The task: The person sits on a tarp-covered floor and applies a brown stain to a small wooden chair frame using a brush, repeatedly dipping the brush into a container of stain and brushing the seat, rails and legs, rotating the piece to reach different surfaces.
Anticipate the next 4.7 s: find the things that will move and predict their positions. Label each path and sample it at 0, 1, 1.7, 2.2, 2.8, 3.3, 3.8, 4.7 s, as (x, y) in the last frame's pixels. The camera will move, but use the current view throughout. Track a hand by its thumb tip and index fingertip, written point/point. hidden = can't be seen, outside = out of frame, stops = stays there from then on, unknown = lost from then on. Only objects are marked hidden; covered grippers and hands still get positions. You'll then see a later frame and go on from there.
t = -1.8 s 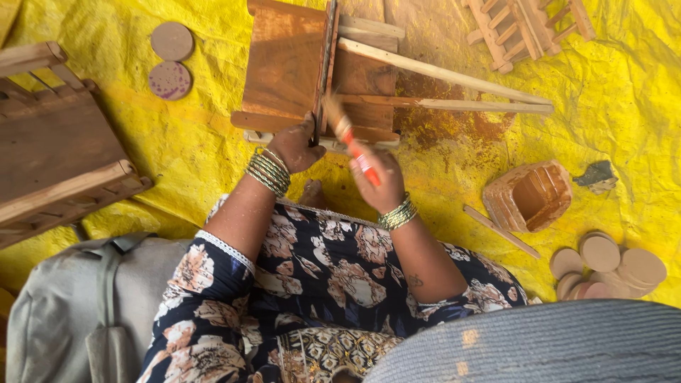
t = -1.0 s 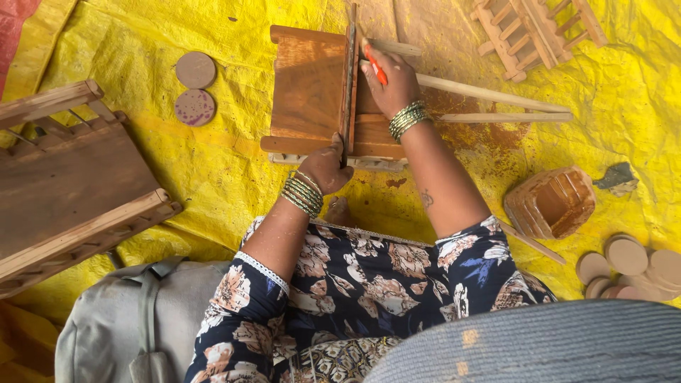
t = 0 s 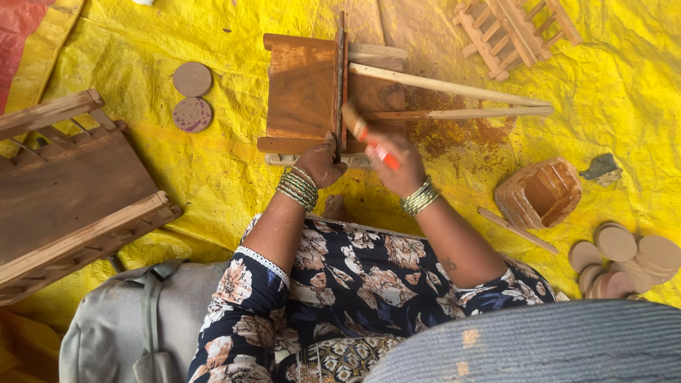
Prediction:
orange-handled paintbrush: (368, 138) (374, 182) (437, 170) (441, 165) (432, 159) (416, 151) (381, 90) (380, 64)
right hand: (373, 148)/(373, 136) (379, 192)/(378, 183) (436, 176)/(436, 169) (441, 169)/(440, 163) (434, 167)/(434, 159) (422, 162)/(423, 153) (382, 101)/(385, 87) (378, 61)/(377, 53)

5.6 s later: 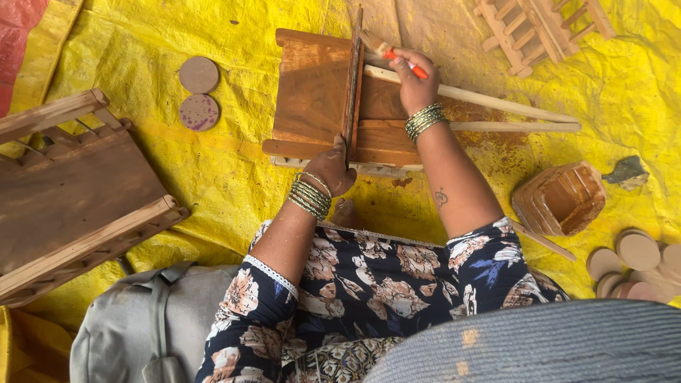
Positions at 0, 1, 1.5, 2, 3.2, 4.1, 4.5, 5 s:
orange-handled paintbrush: (392, 56) (400, 67) (401, 62) (529, 108) (609, 229) (457, 152) (419, 77) (438, 64)
stained wooden frame with two long pale poles: (347, 100) (347, 99) (349, 100) (350, 102) (357, 116) (353, 113) (350, 108) (349, 101)
left hand: (351, 170)/(334, 134) (352, 170)/(334, 134) (351, 169)/(333, 134) (350, 168)/(333, 133) (361, 161)/(330, 137) stops
right hand: (396, 58)/(393, 51) (402, 59)/(397, 59) (406, 53)/(400, 55) (529, 107)/(530, 103) (646, 240)/(625, 236) (476, 158)/(466, 151) (431, 67)/(419, 78) (445, 60)/(440, 61)

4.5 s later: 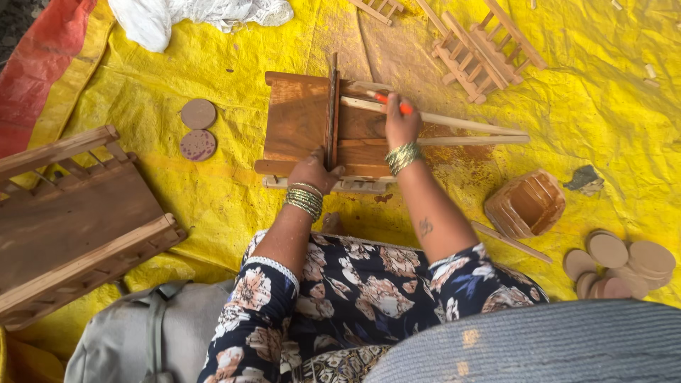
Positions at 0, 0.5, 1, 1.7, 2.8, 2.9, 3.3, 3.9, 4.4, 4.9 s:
orange-handled paintbrush: (384, 100) (399, 89) (400, 102) (362, 100) (391, 73) (378, 75) (390, 69) (365, 86) (364, 88) (360, 95)
right hand: (392, 91)/(384, 101) (404, 86)/(401, 88) (396, 92)/(393, 95) (366, 96)/(364, 95) (398, 59)/(395, 67) (389, 60)/(383, 71) (397, 53)/(395, 63) (372, 74)/(368, 84) (368, 83)/(365, 86) (356, 97)/(356, 96)

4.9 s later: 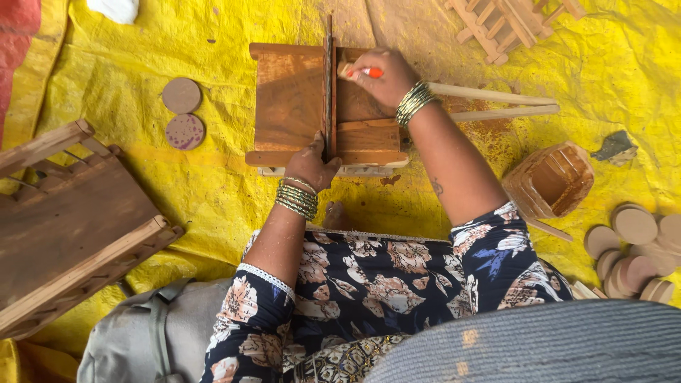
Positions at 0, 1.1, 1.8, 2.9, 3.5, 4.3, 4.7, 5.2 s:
orange-handled paintbrush: (360, 71) (358, 64) (370, 80) (425, 62) (394, 60) (413, 60) (380, 70) (437, 71)
right hand: (356, 74)/(356, 72) (359, 66)/(358, 60) (374, 77)/(369, 79) (440, 44)/(437, 51) (407, 44)/(404, 51) (426, 43)/(422, 56) (385, 60)/(388, 66) (436, 61)/(432, 64)

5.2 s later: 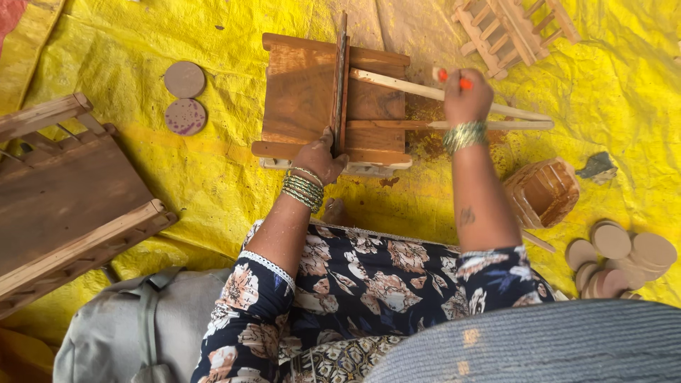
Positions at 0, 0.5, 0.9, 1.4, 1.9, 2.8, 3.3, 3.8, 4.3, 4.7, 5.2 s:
orange-handled paintbrush: (448, 78) (414, 119) (383, 149) (421, 178) (397, 186) (569, 205) (569, 207) (565, 211) (560, 212) (566, 211) (485, 188)
left hand: (344, 158)/(323, 127) (344, 158)/(323, 126) (345, 157)/(323, 125) (344, 159)/(322, 125) (343, 160)/(323, 126) (346, 164)/(329, 133) (345, 164)/(329, 131) (345, 165)/(325, 131) (343, 156)/(329, 147) (343, 154)/(329, 135) (304, 116)/(298, 106)
right hand: (448, 68)/(444, 71) (414, 131)/(417, 123) (393, 160)/(391, 155) (419, 186)/(420, 186) (403, 195)/(402, 196) (569, 194)/(565, 198) (597, 207)/(587, 206) (592, 210)/(582, 210) (583, 206)/(573, 208) (594, 209)/(585, 210) (514, 215)/(503, 211)

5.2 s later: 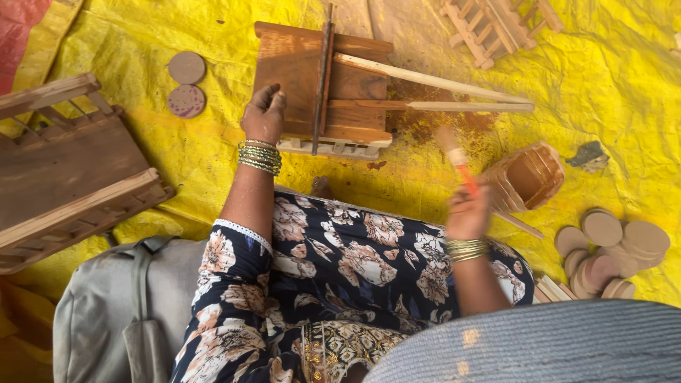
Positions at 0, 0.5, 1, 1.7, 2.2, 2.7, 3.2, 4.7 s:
orange-handled paintbrush: (460, 163) (328, 183) (362, 169) (342, 175) (358, 183) (404, 177) (415, 175) (406, 165)
left hand: (284, 89)/(280, 81) (277, 87)/(278, 79) (284, 92)/(285, 85) (291, 97)/(292, 90) (296, 96)/(297, 89) (299, 99)/(301, 93) (298, 105)/(300, 97) (303, 107)/(303, 99)
right hand: (487, 188)/(477, 185) (339, 206)/(332, 197) (368, 192)/(363, 186) (343, 189)/(339, 185) (365, 201)/(362, 193) (408, 196)/(405, 188) (417, 187)/(416, 179) (414, 181)/(414, 172)

